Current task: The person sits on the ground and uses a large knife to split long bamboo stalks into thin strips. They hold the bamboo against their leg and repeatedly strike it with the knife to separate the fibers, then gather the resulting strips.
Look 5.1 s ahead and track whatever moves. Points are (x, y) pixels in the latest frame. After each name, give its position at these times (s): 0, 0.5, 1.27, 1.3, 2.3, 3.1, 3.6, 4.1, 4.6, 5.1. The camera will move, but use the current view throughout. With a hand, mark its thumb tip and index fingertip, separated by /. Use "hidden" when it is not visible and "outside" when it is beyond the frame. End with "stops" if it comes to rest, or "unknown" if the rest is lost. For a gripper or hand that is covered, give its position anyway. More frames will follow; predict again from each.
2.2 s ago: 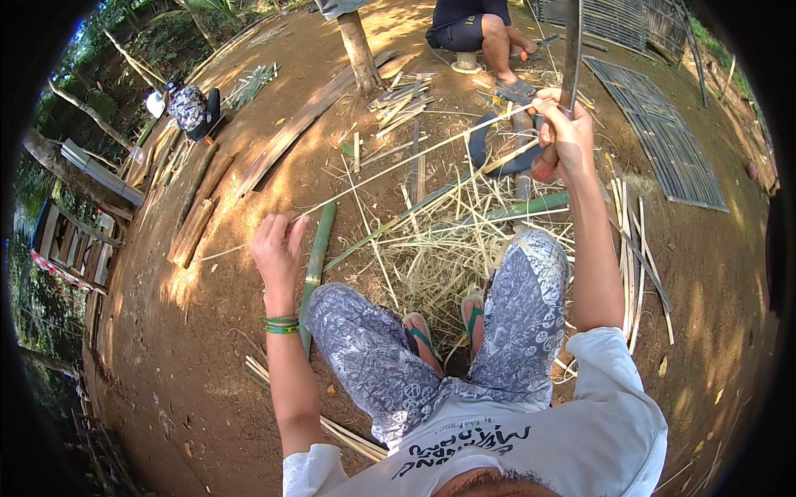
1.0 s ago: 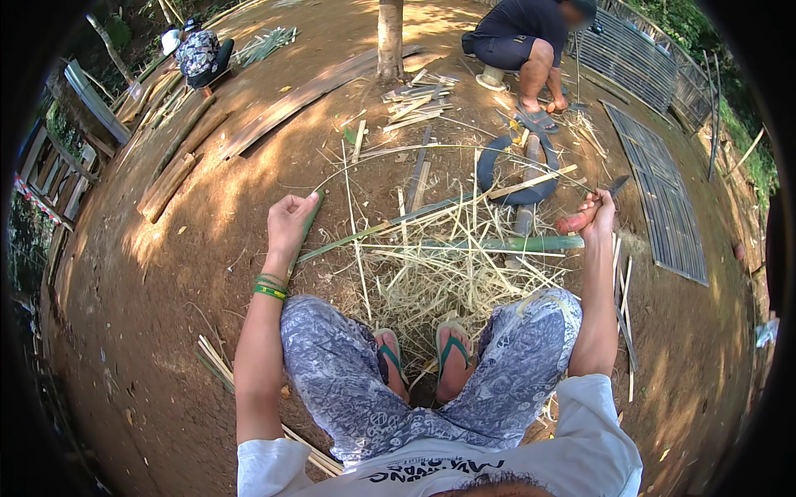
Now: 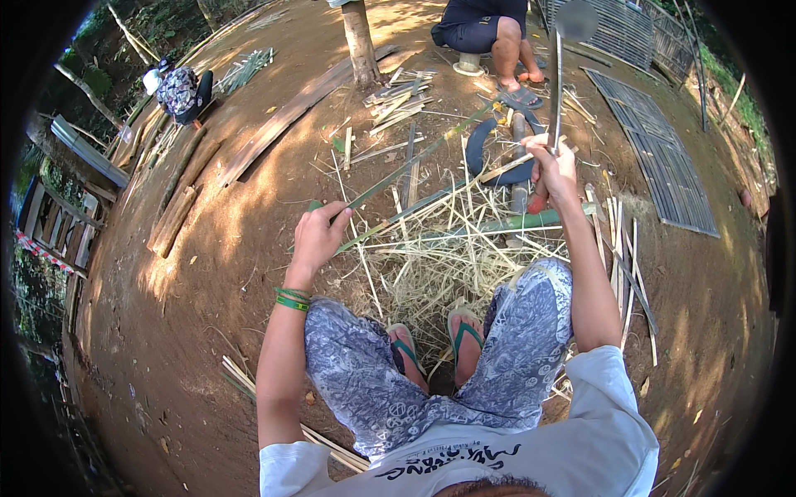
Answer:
large knife with reddish handle: (555, 112) (444, 159) (553, 31) (565, 30) (457, 299) (462, 304) (463, 292) (466, 294) (496, 210) (458, 290)
thin green-backed bamboo strip: (417, 155) (393, 179) (464, 16) (469, 11) (477, 324) (486, 321) (476, 328) (474, 342) (473, 307) (466, 336)
left hand: (347, 211)/(346, 208) (340, 180)/(335, 172) (442, 104)/(443, 72) (433, 95)/(435, 65) (476, 335)/(489, 327) (484, 328)/(491, 339) (470, 349)/(480, 330) (460, 373)/(471, 352) (481, 305)/(496, 287) (453, 372)/(463, 347)
right hand: (530, 144)/(528, 143) (470, 194)/(476, 187) (501, 51)/(484, 50) (520, 48)/(495, 45) (486, 325)/(506, 275) (489, 328)/(513, 275) (493, 321)/(513, 271) (490, 327)/(514, 276) (522, 253)/(534, 221) (493, 309)/(511, 263)

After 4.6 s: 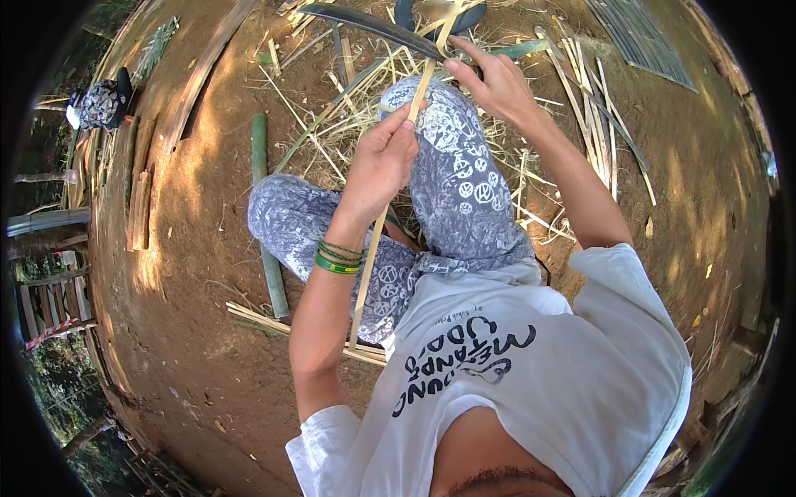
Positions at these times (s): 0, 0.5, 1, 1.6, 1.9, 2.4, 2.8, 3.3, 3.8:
large knife with reddish handle: (404, 39) (389, 127) (407, 108) (407, 117) (409, 110) (403, 120) (408, 127) (448, 65) (415, 111)
thin green-backed bamboo strip: (405, 137) (411, 171) (424, 166) (430, 155) (427, 169) (428, 157) (426, 174) (427, 216) (430, 170)
left hand: (412, 130)/(426, 111) (407, 213)/(412, 185) (414, 201)/(424, 188) (425, 182)/(433, 181) (417, 223)/(423, 221) (422, 191)/(426, 193) (419, 214)/(425, 212) (410, 277)/(414, 277) (419, 223)/(425, 210)
right hand: (445, 69)/(456, 42) (432, 135)/(441, 87) (448, 134)/(456, 90) (444, 139)/(458, 90) (447, 130)/(461, 91) (443, 140)/(458, 92) (446, 145)/(461, 95) (477, 105)/(479, 89) (460, 138)/(465, 95)

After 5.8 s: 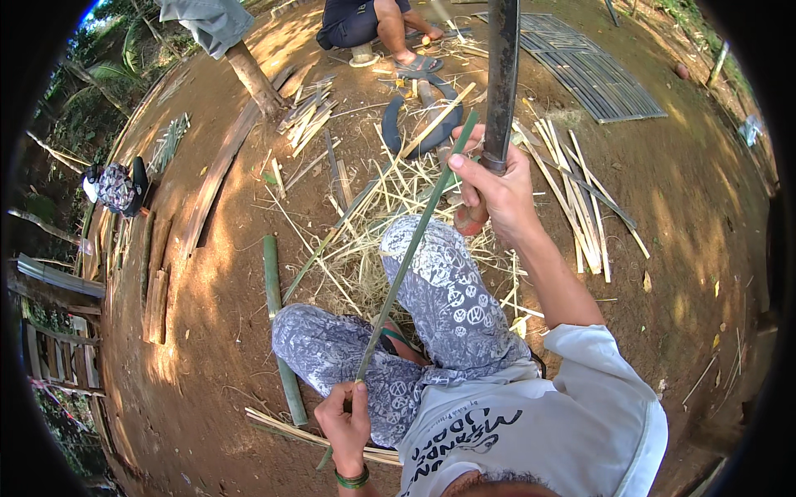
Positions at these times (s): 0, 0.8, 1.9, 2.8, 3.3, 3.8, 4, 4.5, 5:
large knife with reddish handle: (500, 93) (415, 249) (403, 270) (401, 268) (399, 280) (401, 280) (402, 280) (403, 273) (459, 192)
thin green-backed bamboo strip: (396, 286) (429, 275) (432, 291) (427, 292) (422, 311) (423, 323) (424, 333) (421, 357) (414, 395)
left hand: (356, 384)/(356, 389) (424, 309)/(433, 292) (428, 324)/(425, 305) (424, 321)/(421, 300) (418, 346)/(415, 327) (416, 371)/(414, 352) (417, 386)/(414, 367) (409, 415)/(407, 398) (399, 452)/(399, 441)
right hand: (451, 158)/(454, 139) (447, 275)/(454, 232) (438, 288)/(451, 231) (434, 284)/(445, 225) (432, 295)/(445, 228) (432, 299)/(447, 229) (436, 296)/(448, 230) (441, 288)/(453, 229) (476, 237)/(480, 226)

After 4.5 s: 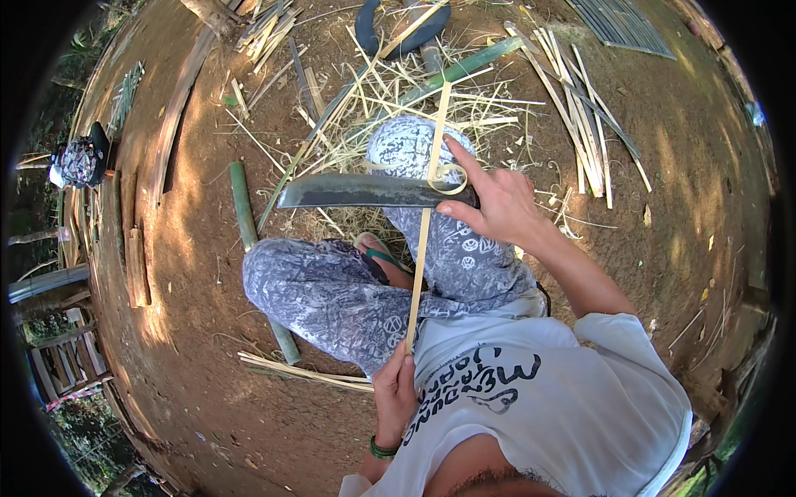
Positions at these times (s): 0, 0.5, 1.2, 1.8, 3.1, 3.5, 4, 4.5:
large knife with reddish handle: (392, 193) (458, 93) (523, 10) (498, 36) (392, 203) stops
thin green-backed bamboo strip: (417, 288) (409, 326) (311, 177) (431, 212) (416, 259) (412, 276) (414, 291) (409, 311)
left hand: (408, 357)/(404, 337) (398, 392)/(397, 378) (265, 287)/(260, 285) (428, 244)/(421, 195) (418, 242)/(415, 212) (415, 265)/(412, 231) (414, 290)/(411, 256) (410, 321)/(405, 287)
right hand: (440, 210)/(453, 137) (482, 148)/(483, 134) (475, 52)/(476, 48) (482, 86)/(473, 63) (437, 219)/(451, 138) (436, 228)/(451, 142) (438, 226)/(454, 142) (438, 220)/(451, 142)

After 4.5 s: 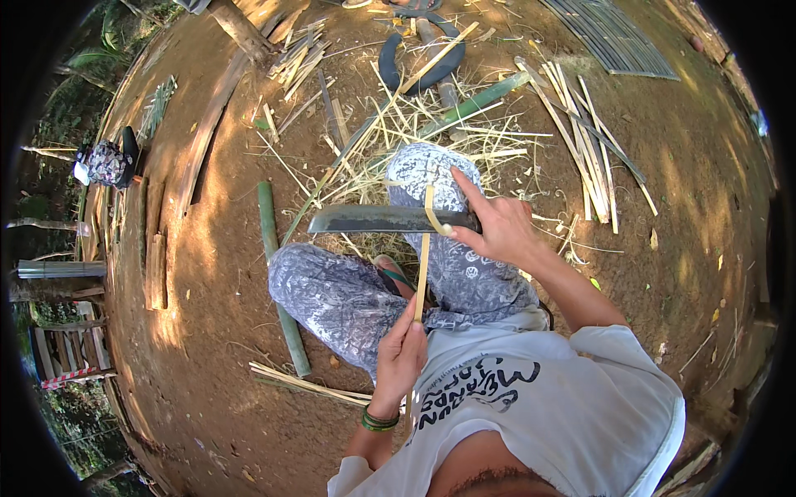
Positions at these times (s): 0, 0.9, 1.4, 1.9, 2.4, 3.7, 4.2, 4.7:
large knife with reddish handle: (408, 220) (369, 96) (310, 43) (212, 73) (169, 135) (356, 169) (371, 158) (384, 152)
thin green-backed bamboo strip: (418, 317) (389, 303) (347, 286) (311, 313) (228, 381) (347, 411) (345, 393) hidden
left hand: (419, 326)/(416, 295) (390, 313)/(396, 287) (340, 286)/(363, 271) (319, 331)/(337, 305) (319, 441)/(330, 426) (352, 408)/(347, 414) (354, 384)/(344, 405) (363, 384)/(355, 400)
right hand: (447, 235)/(460, 166) (393, 177)/(400, 169) (309, 116)/(313, 117) (216, 136)/(230, 126) (180, 162)/(191, 167) (374, 154)/(365, 154) (391, 149)/(382, 143) (401, 139)/(399, 136)

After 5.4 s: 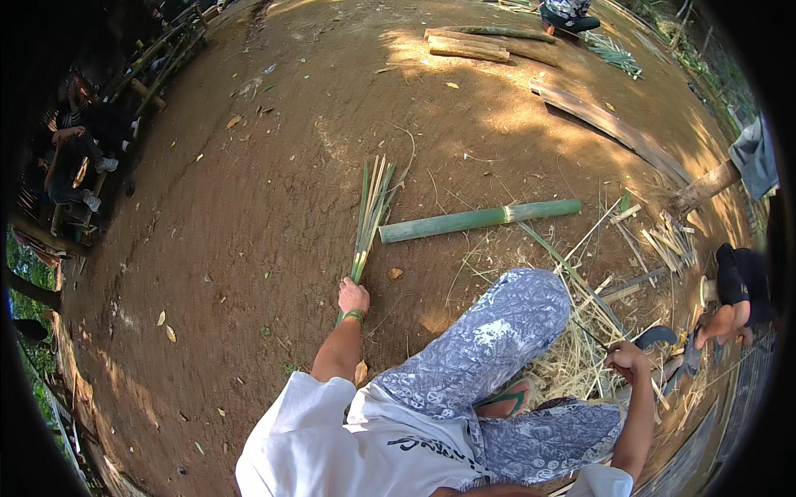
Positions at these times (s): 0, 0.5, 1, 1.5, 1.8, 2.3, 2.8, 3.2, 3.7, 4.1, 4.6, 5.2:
large knife with reddish handle: (597, 342) (599, 306) (599, 189) (615, 144) (679, 165) (634, 323) (628, 347) (611, 352) (609, 346) (609, 349) (610, 347) hidden
bundle of thin bamboo strips: (362, 252) (365, 234) (399, 200) (434, 213) (420, 224) (347, 260) (338, 254) (355, 267) stops
left hand: (360, 287)/(350, 285) (354, 273)/(344, 274) (368, 241)/(356, 244) (386, 246)/(373, 245) (372, 260)/(359, 261) (341, 283)/(330, 294) (346, 276)/(317, 265) (450, 259)/(425, 231) (561, 273)/(549, 247) (524, 310)/(529, 264) (457, 330)/(458, 292) (383, 358)/(388, 352)
right hand: (607, 363)/(608, 362) (600, 337)/(606, 341) (590, 241)/(592, 218) (596, 183)/(605, 177) (665, 201)/(671, 195) (629, 340)/(631, 349) (625, 367)/(631, 369) (614, 376)/(618, 374) (615, 371)/(619, 366) (615, 371)/(618, 370) (616, 368)/(618, 368) (606, 368)/(612, 373)

